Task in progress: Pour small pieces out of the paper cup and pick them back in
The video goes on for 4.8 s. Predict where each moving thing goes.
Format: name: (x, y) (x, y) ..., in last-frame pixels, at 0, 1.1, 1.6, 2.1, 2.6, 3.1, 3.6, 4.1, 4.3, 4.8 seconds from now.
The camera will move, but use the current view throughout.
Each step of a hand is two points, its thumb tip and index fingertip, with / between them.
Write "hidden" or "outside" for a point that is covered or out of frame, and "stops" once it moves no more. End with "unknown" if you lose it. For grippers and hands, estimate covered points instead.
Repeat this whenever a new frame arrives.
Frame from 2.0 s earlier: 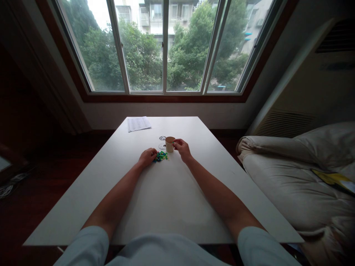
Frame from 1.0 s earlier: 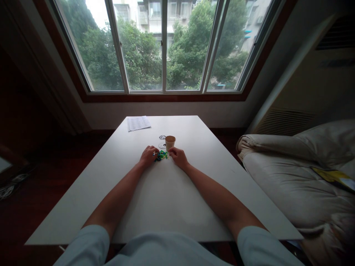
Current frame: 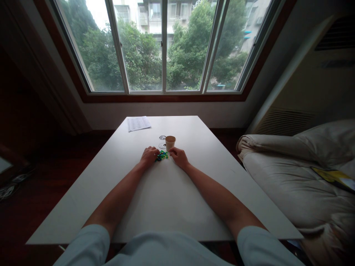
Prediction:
left hand: (158, 154)/(160, 155) (160, 157)/(163, 157) (163, 158)/(163, 159) (163, 158)/(163, 158) (161, 151)/(165, 148) (166, 150)/(169, 141) (160, 151)/(164, 149) (159, 154)/(165, 150) (159, 153)/(163, 151) (157, 153)/(161, 152)

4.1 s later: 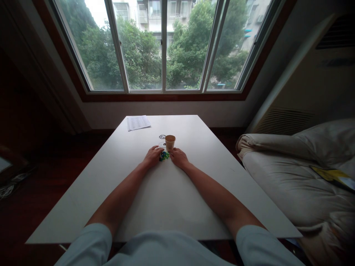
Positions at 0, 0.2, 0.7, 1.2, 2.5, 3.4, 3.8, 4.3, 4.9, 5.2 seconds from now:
right hand: (170, 155)/(168, 152) (170, 155)/(170, 154) (172, 153)/(172, 153) (173, 152)/(171, 151) (174, 148)/(172, 144) (168, 154)/(165, 152) (168, 154)/(164, 152) (170, 151)/(166, 147) (171, 149)/(171, 140) (172, 149)/(169, 146)

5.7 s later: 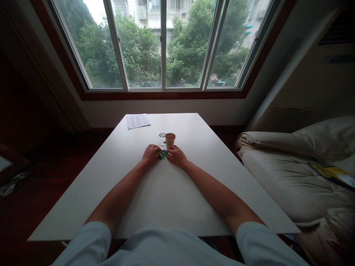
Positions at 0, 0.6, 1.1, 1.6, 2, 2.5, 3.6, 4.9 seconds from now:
right hand: (167, 156)/(166, 154) (167, 156)/(166, 155) (167, 156)/(167, 155) (169, 153)/(168, 153) (170, 150)/(168, 151) (171, 147)/(170, 138) (171, 149)/(168, 149) (170, 150)/(168, 150)

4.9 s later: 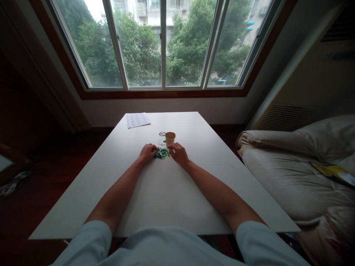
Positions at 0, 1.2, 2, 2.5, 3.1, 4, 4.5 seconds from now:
left hand: (156, 152)/(157, 151) (161, 148)/(163, 149) (162, 149)/(164, 149) (162, 149)/(164, 149) (163, 150)/(163, 150) (160, 148)/(161, 149) (158, 149)/(160, 148)
right hand: (170, 149)/(168, 149) (167, 153)/(163, 151) (167, 154)/(163, 151) (167, 154)/(164, 152) (167, 153)/(164, 151) (170, 148)/(167, 142) (171, 146)/(171, 136)

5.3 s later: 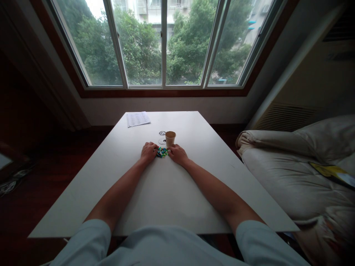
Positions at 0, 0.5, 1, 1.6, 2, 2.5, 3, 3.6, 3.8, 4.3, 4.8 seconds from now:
right hand: (169, 152)/(167, 150) (171, 151)/(169, 150) (170, 153)/(169, 150) (171, 150)/(168, 150) (169, 152)/(167, 152) (169, 153)/(165, 152) (169, 152)/(165, 150) (171, 146)/(169, 145) (174, 143)/(173, 143) (179, 140)/(178, 140) (179, 136)/(176, 134)

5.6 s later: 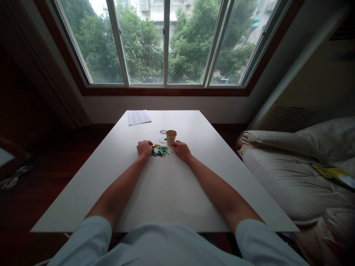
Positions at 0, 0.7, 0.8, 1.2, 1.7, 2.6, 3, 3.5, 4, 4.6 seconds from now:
left hand: (150, 146)/(153, 145) (152, 146)/(155, 146) (154, 146)/(156, 146) (155, 146)/(157, 146) (155, 146)/(157, 146) (155, 146)/(157, 146) (155, 146)/(157, 146) (153, 144)/(154, 143) (157, 143)/(159, 142) (164, 150)/(165, 145)
right hand: (175, 146)/(172, 146) (171, 153)/(168, 152) (170, 154)/(168, 152) (170, 152)/(170, 152) (172, 147)/(170, 148) (174, 143)/(173, 134) (171, 144)/(171, 135) (176, 140)/(180, 132) (175, 142)/(176, 136) (170, 149)/(167, 147)

